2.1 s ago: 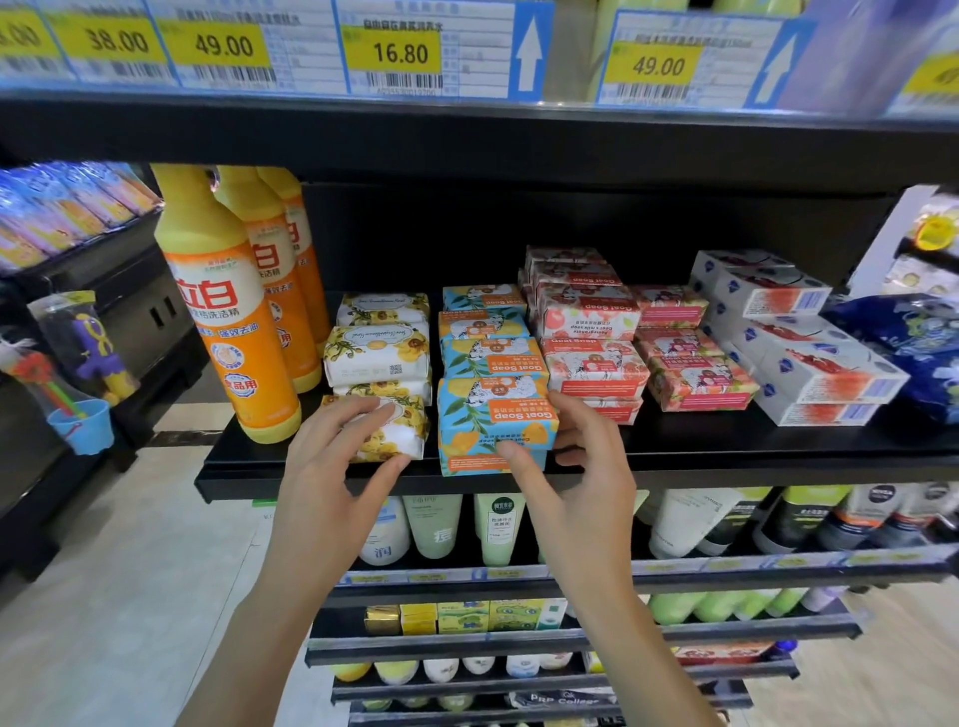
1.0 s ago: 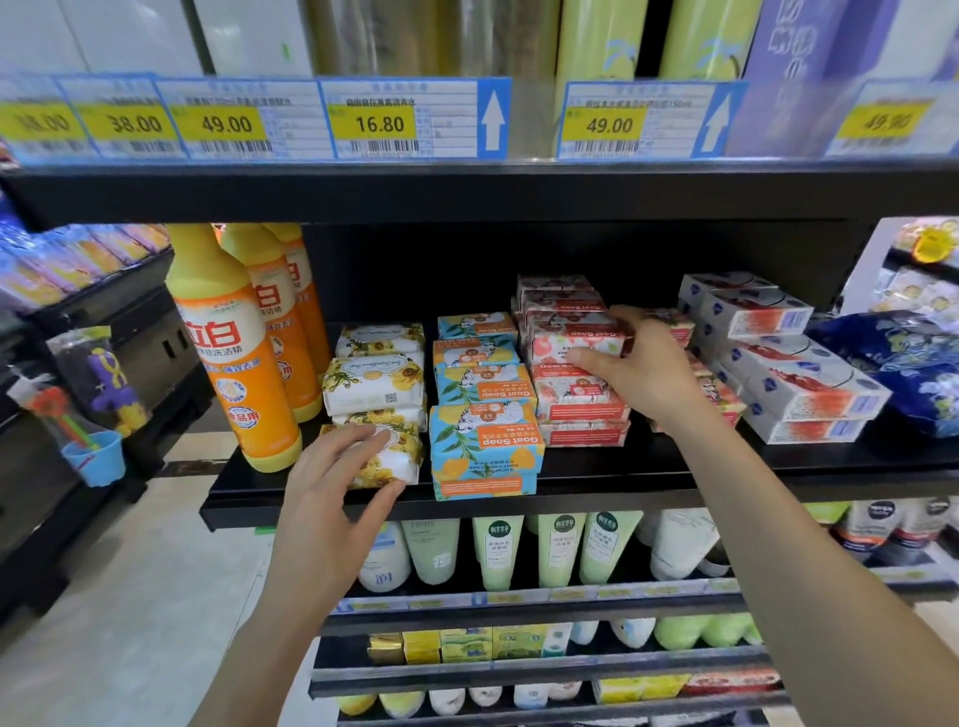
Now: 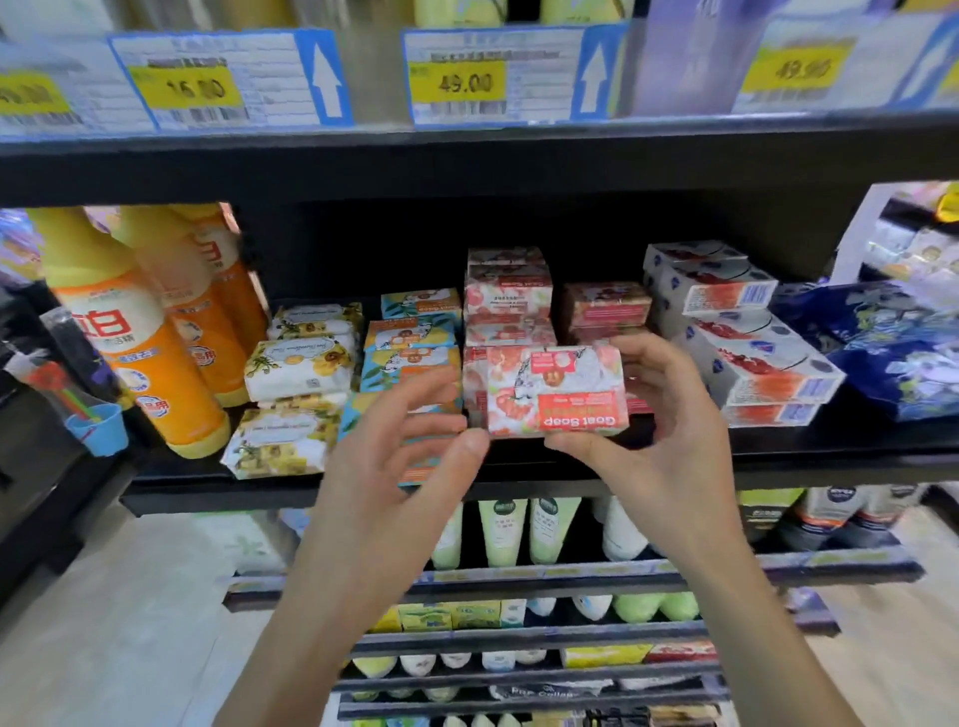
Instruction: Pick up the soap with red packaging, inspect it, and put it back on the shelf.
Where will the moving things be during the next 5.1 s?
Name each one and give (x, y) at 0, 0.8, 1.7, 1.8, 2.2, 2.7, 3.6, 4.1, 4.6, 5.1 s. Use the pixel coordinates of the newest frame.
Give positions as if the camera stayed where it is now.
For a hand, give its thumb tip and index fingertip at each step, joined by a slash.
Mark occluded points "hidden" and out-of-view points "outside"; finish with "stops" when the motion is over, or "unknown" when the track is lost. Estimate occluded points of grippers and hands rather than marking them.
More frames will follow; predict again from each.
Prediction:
red and white Goat Soap bar: (556, 391) (707, 473) (725, 497) (723, 501) (699, 497) (696, 506) (669, 512) (673, 521) (683, 508) (671, 513)
left hand: (485, 437)/(461, 370) (679, 490)/(637, 430) (697, 499)/(698, 493) (687, 500)/(699, 501) (659, 508)/(649, 493) (674, 521)/(639, 482) (638, 529)/(630, 501) (648, 537)/(617, 494) (645, 519)/(652, 516) (641, 532)/(632, 510)
right hand: (548, 437)/(607, 347) (755, 473)/(720, 432) (771, 522)/(758, 455) (769, 529)/(755, 461) (757, 536)/(742, 456) (756, 498)/(697, 478) (737, 562)/(702, 455) (734, 531)/(697, 494) (724, 539)/(707, 474) (764, 533)/(685, 482)

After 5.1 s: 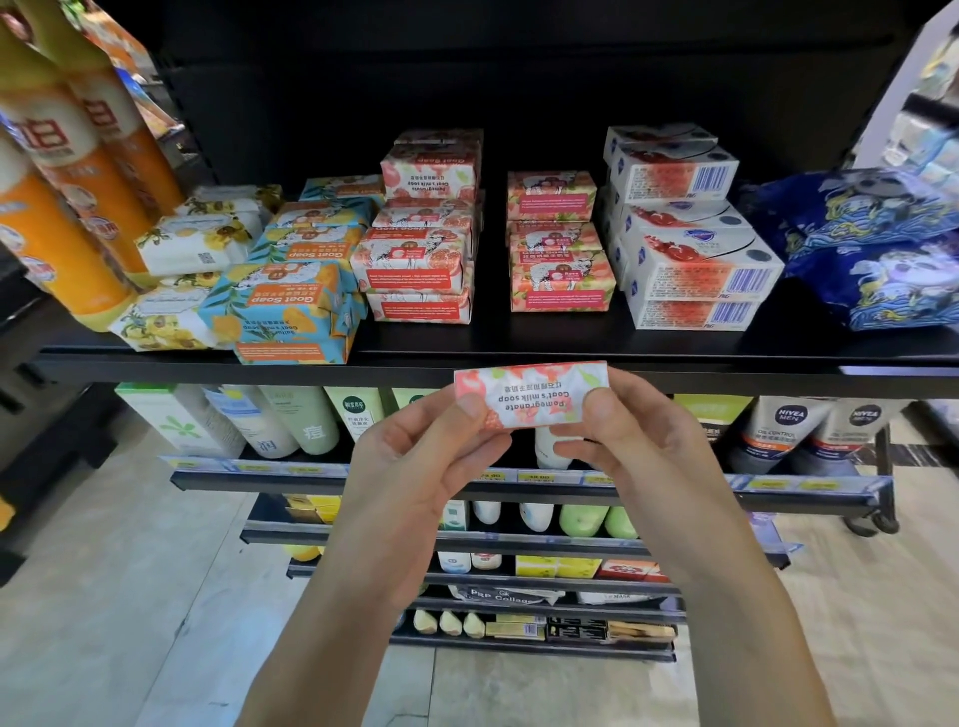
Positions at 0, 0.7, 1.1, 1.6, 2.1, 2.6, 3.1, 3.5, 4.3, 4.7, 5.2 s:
red and white Goat Soap bar: (532, 396) (526, 396) (517, 393) (535, 332) (549, 199) (536, 205) (549, 219) stops
red and white Goat Soap bar: (430, 172) (430, 172) (430, 172) (430, 172) (430, 172) (430, 172) (429, 170) (446, 166) (499, 372) (507, 400) (519, 390)
left hand: (474, 404)/(494, 393) (471, 392)/(475, 360) (467, 407)/(480, 378) (489, 342)/(483, 304) (481, 388)/(466, 335) (475, 384)/(465, 340) (475, 385)/(465, 336) (476, 383)/(465, 336) (461, 368)/(459, 352) (468, 402)/(459, 368) (443, 369)/(477, 378)
right hand: (590, 405)/(568, 372) (559, 450)/(571, 355) (542, 449)/(569, 338) (535, 386)/(546, 275) (556, 235)/(561, 159) (513, 216)/(521, 147) (430, 193)/(468, 151) (452, 188)/(491, 131) (523, 418)/(556, 305) (543, 400)/(537, 363) (554, 415)/(570, 348)

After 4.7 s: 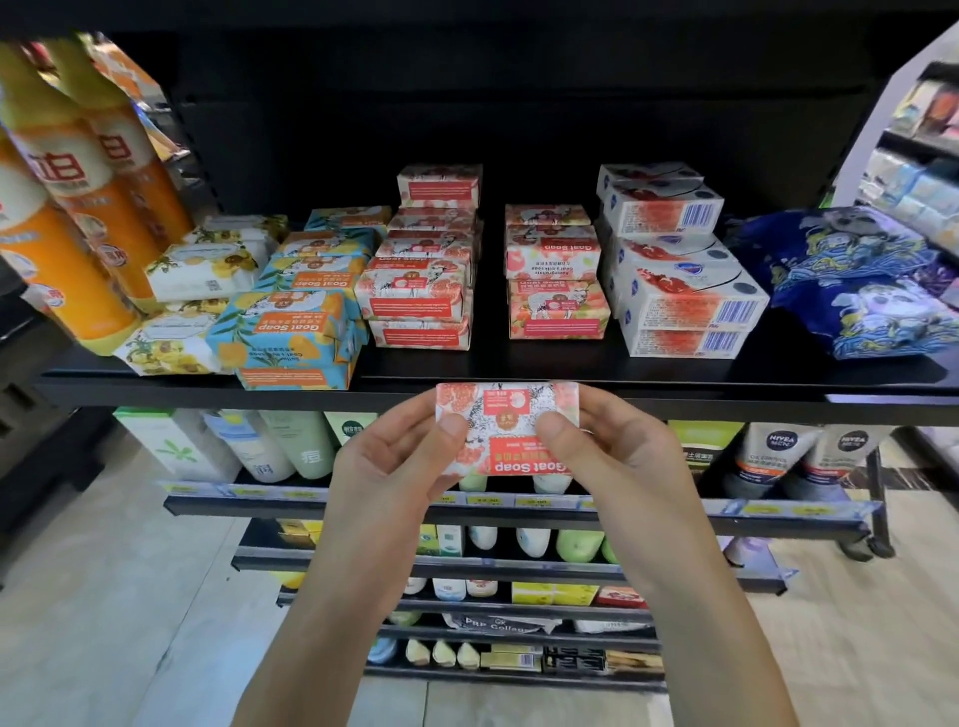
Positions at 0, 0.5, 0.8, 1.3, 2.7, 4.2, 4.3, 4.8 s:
red and white Goat Soap bar: (508, 427) (520, 419) (520, 420) (518, 426) (516, 434) (526, 445) (530, 447) (531, 438)
left hand: (470, 429)/(461, 395) (447, 398)/(479, 406) (458, 408)/(492, 420) (461, 426)/(470, 413) (466, 446)/(477, 416) (480, 440)/(483, 425) (480, 446)/(483, 424) (496, 454)/(479, 399)
right hand: (543, 428)/(537, 391) (554, 443)/(569, 377) (554, 452)/(569, 383) (553, 423)/(546, 397) (561, 453)/(561, 383) (561, 445)/(565, 396) (560, 439)/(559, 409) (555, 452)/(554, 407)

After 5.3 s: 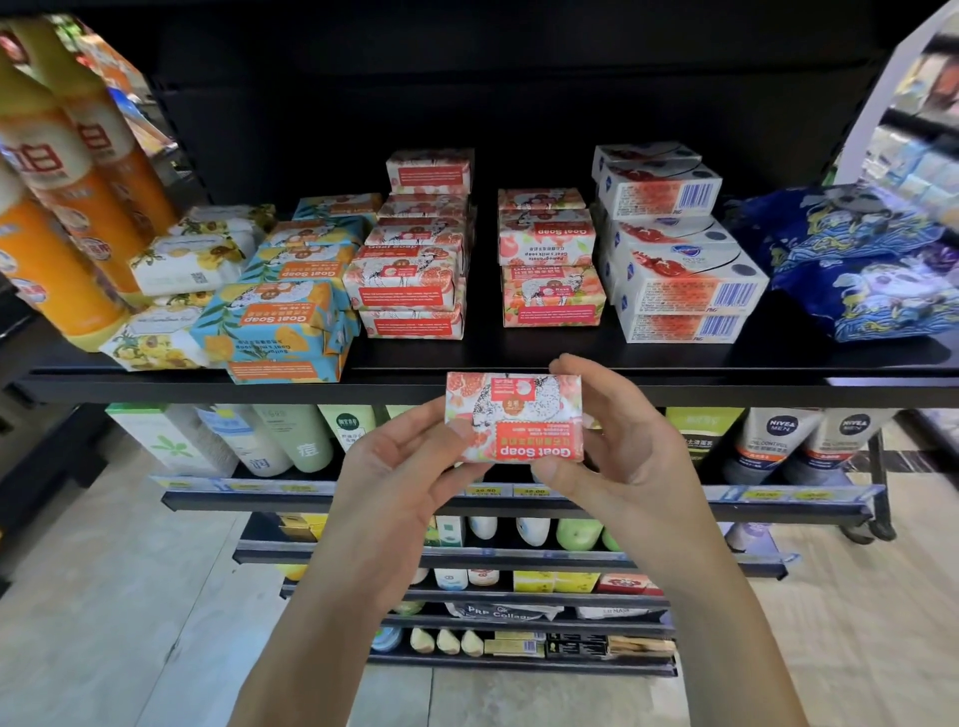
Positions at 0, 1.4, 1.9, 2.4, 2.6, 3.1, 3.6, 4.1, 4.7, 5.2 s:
red and white Goat Soap bar: (514, 417) (535, 266) (544, 265) stops
red and white Goat Soap bar: (430, 171) (430, 171) (427, 167) (433, 165) (453, 172) (539, 351) (536, 430) (555, 446) (550, 436) (545, 446)
left hand: (465, 432)/(476, 405) (478, 395)/(458, 348) (478, 388)/(459, 349) (482, 391)/(459, 348) (478, 393)/(458, 346) (452, 343)/(489, 341) (483, 438)/(492, 412) (506, 456)/(504, 405) (482, 441)/(508, 432) (504, 444)/(488, 416)
right hand: (536, 464)/(557, 367) (496, 270)/(515, 211) (434, 185)/(453, 128) (443, 180)/(461, 124) (466, 201)/(486, 124) (560, 402)/(577, 294) (594, 448)/(597, 375) (592, 459)/(601, 403) (597, 479)/(601, 406) (597, 450)/(576, 421)

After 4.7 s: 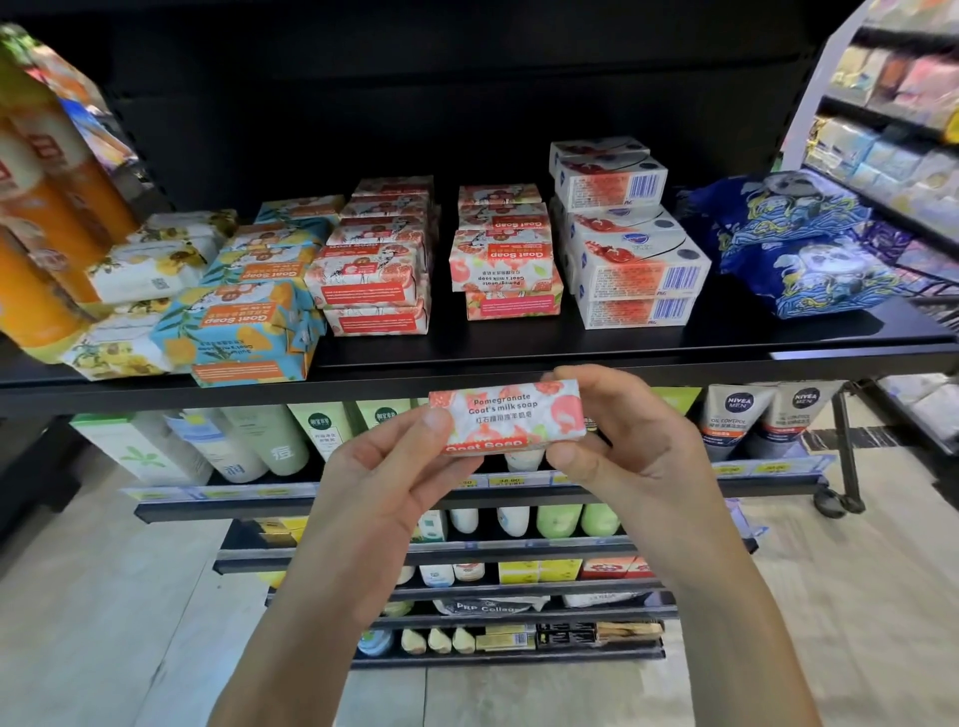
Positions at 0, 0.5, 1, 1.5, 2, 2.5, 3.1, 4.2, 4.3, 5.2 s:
red and white Goat Soap bar: (506, 417) (502, 426) (503, 415) (499, 421) (508, 427) (502, 412) (505, 417) (488, 342) (485, 328) (426, 304)
left hand: (439, 424)/(468, 415) (461, 426)/(449, 402) (443, 415)/(447, 384) (450, 439)/(457, 411) (470, 449)/(455, 397) (441, 428)/(468, 424) (468, 435)/(455, 400) (445, 376)/(439, 339) (441, 355)/(430, 336) (418, 391)/(402, 353)
right hand: (551, 454)/(553, 385) (549, 426)/(534, 403) (542, 462)/(546, 378) (551, 431)/(544, 374) (553, 433)/(547, 387) (549, 450)/(550, 383) (558, 418)/(544, 398) (494, 422)/(527, 327) (494, 406)/(529, 316) (353, 287)/(382, 197)

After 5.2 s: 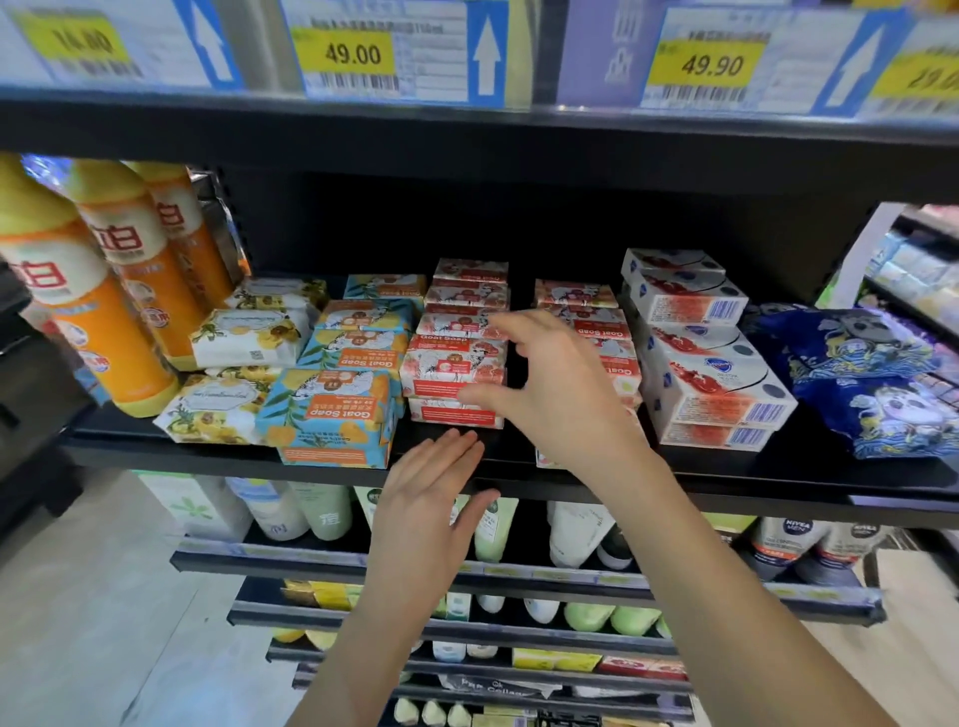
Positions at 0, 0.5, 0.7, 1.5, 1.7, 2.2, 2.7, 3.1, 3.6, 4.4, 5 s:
red and white Goat Soap bar: (453, 369) (453, 374) (483, 369) (518, 486) (525, 495) (547, 496) (518, 510) (520, 519) (524, 521) (522, 535) (516, 531)
left hand: (495, 491)/(478, 446) (491, 487)/(478, 449) (486, 476)/(482, 427) (459, 506)/(471, 471) (466, 518)/(477, 476) (482, 526)/(496, 493) (456, 523)/(471, 502) (467, 522)/(467, 495) (458, 519)/(488, 517) (472, 558)/(464, 500) (457, 526)/(481, 532)
right hand: (457, 394)/(488, 306) (451, 399)/(470, 320) (481, 410)/(497, 327) (553, 518)/(570, 454) (567, 520)/(570, 472) (587, 542)/(588, 481) (555, 549)/(555, 482) (554, 534)/(555, 499) (564, 584)/(571, 489) (562, 555)/(551, 511) (548, 580)/(553, 504)

